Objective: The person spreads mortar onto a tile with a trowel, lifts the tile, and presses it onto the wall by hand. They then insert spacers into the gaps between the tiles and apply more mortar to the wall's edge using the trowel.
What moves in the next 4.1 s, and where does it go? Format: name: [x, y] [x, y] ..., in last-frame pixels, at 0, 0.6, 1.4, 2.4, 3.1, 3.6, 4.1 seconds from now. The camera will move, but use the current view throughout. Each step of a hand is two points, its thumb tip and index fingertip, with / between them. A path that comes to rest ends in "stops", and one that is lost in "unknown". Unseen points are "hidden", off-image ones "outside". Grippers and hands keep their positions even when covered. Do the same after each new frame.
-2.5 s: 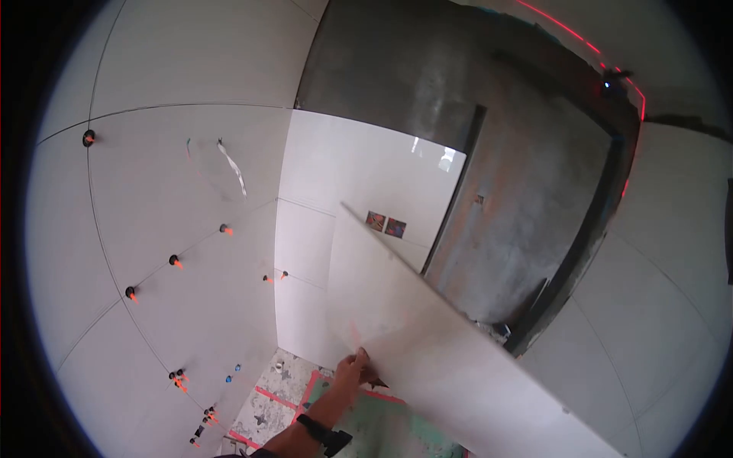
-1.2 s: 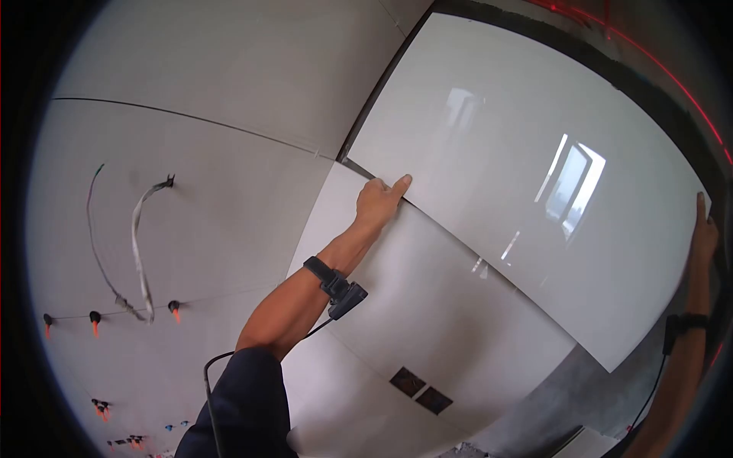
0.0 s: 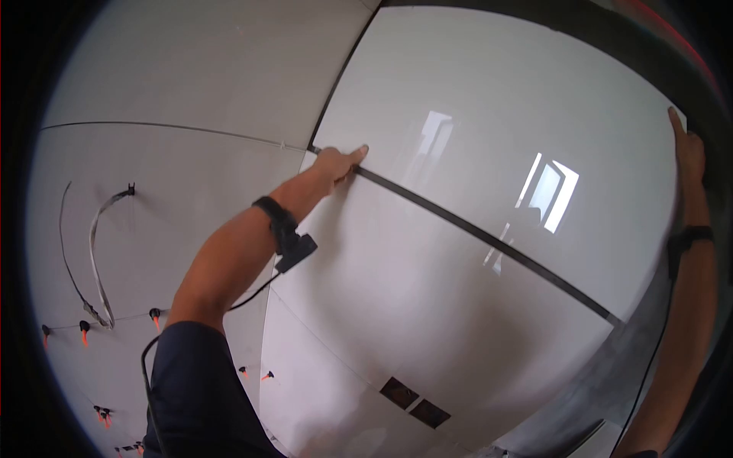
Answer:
large glossy white wall tile: [510, 143] [550, 178] [552, 185] [509, 151] [488, 122] [511, 122] [455, 97]
right hand: [667, 107]/[681, 139] [673, 123]/[687, 145] [679, 139]/[688, 163] [670, 153]/[691, 153] [665, 194]/[686, 185] [661, 196]/[682, 179] [475, 20]/outside

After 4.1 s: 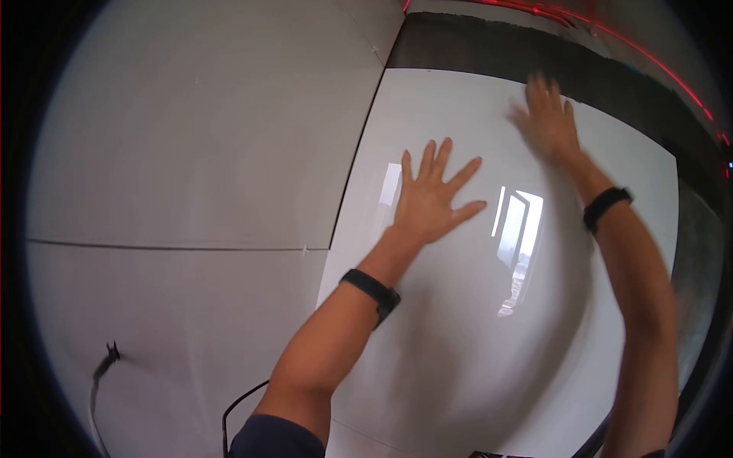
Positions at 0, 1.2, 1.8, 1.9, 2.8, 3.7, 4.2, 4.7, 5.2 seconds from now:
large glossy white wall tile: [504, 183] [518, 217] [530, 213] [531, 216] [507, 189] [499, 218] [533, 245] [534, 245] [545, 224]
left hand: [480, 203]/[475, 158] [449, 137]/[439, 101] [478, 142]/[477, 107] [469, 137]/[468, 103] [486, 147]/[477, 106] [507, 301]/[513, 258] [547, 325]/[570, 290] [549, 332]/[564, 289] [567, 344]/[585, 295]
right hand: [514, 91]/[534, 58] [529, 163]/[539, 130] [639, 229]/[650, 199] [637, 237]/[650, 207] [637, 239]/[647, 214] [620, 263]/[633, 233] [612, 288]/[622, 247] [616, 259]/[626, 219] [624, 226]/[635, 185]

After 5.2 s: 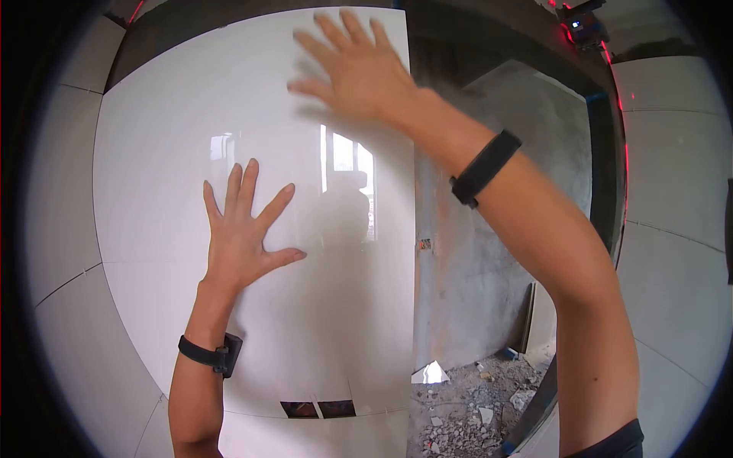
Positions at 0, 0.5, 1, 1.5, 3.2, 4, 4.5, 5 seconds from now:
large glossy white wall tile: [252, 132] [241, 128] [229, 133] stops
left hand: [300, 256]/[288, 188] [293, 257]/[285, 192] [397, 354]/[424, 320] [523, 417]/[536, 397] [375, 250]/[352, 188] [311, 260]/[278, 189] [313, 258]/[284, 190] [305, 254]/[279, 191]
right hand: [296, 85]/[304, 31] [294, 72]/[313, 30] [429, 79]/[365, 96] [431, 178]/[434, 149] [448, 384]/[444, 377] [254, 50]/[280, 10] [250, 55]/[273, 14] [260, 75]/[285, 29]

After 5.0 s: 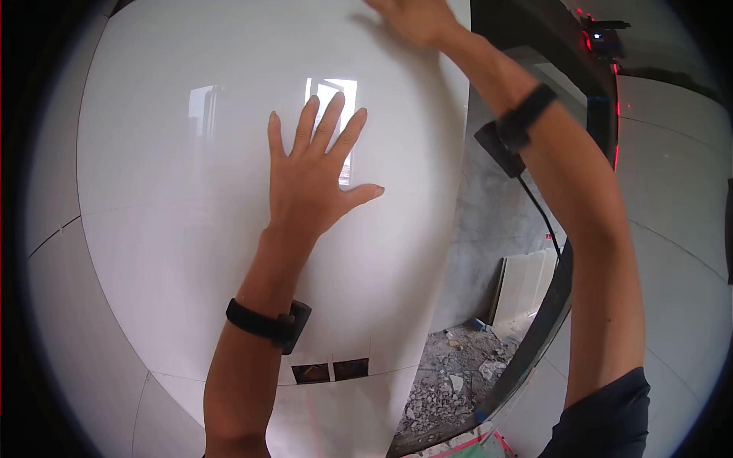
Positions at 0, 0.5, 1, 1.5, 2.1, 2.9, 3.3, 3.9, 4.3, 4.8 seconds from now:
right hand: outside [376, 48]/outside [378, 53]/[400, 8] outside outside [315, 11]/outside unknown

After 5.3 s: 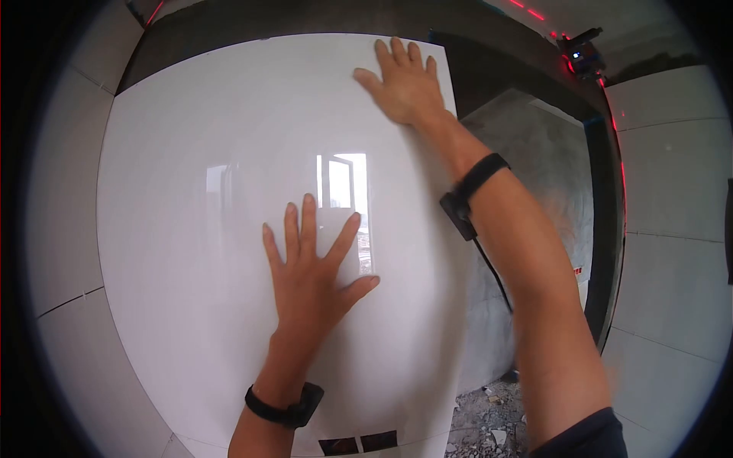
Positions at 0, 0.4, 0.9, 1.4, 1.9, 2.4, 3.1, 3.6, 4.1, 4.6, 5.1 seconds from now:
left hand: [368, 281]/[354, 218] [396, 278]/[384, 212] [392, 272]/[386, 207] unknown
right hand: [352, 70]/[378, 32] [351, 90]/[364, 40] [365, 156]/[369, 101] [382, 185]/[381, 127] [409, 205]/[403, 153] [471, 231]/[480, 177] [482, 268]/[467, 205] [495, 272]/[494, 225] [511, 154]/[507, 110] [501, 168]/[484, 101] [433, 175]/[434, 121]

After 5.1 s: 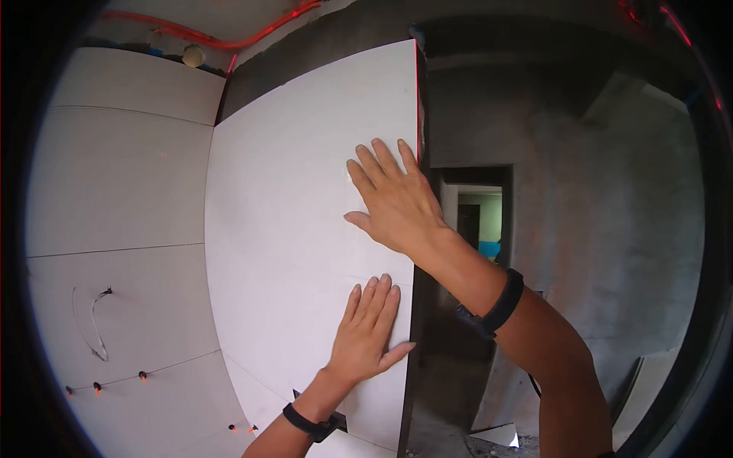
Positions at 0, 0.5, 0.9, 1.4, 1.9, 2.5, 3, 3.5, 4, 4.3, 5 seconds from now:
left hand: [411, 342]/[393, 287] [363, 276]/[347, 220] unknown
right hand: [348, 211]/[355, 160] [287, 128]/[297, 74] [309, 109]/[331, 68] unknown

